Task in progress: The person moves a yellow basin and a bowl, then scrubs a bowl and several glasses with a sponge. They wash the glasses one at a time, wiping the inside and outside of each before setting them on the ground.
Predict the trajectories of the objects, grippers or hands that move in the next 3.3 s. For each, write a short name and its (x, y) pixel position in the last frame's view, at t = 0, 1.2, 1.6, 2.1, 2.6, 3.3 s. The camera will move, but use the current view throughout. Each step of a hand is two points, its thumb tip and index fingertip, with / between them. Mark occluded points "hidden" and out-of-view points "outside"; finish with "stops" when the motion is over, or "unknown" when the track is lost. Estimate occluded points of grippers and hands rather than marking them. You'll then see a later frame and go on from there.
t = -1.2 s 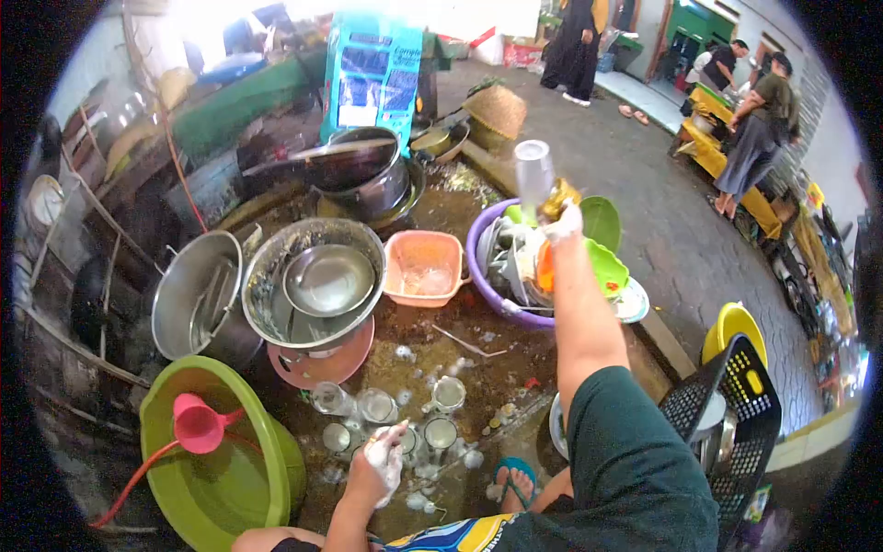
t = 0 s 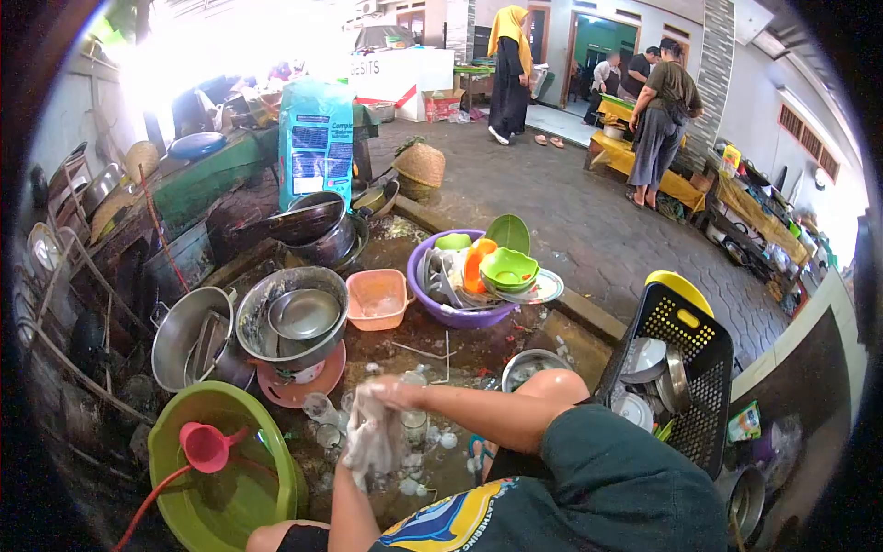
clear drinking glass: (371, 431) (350, 446) (358, 440) (360, 433) (315, 434) (365, 417)
yellow soapy sponge: hidden hidden hidden hidden (356, 431) (358, 388)
left hand: (373, 414)/(380, 405) (334, 416)/(349, 415) (347, 417)/(354, 412) (351, 415)/(367, 410) (309, 420)/(326, 420) (355, 413)/(367, 402)
right hand: (370, 400)/(356, 391) (353, 436)/(352, 435) (342, 427)/(340, 432) (338, 427)/(336, 431) (364, 426)/(351, 422) (362, 378)/(357, 374)

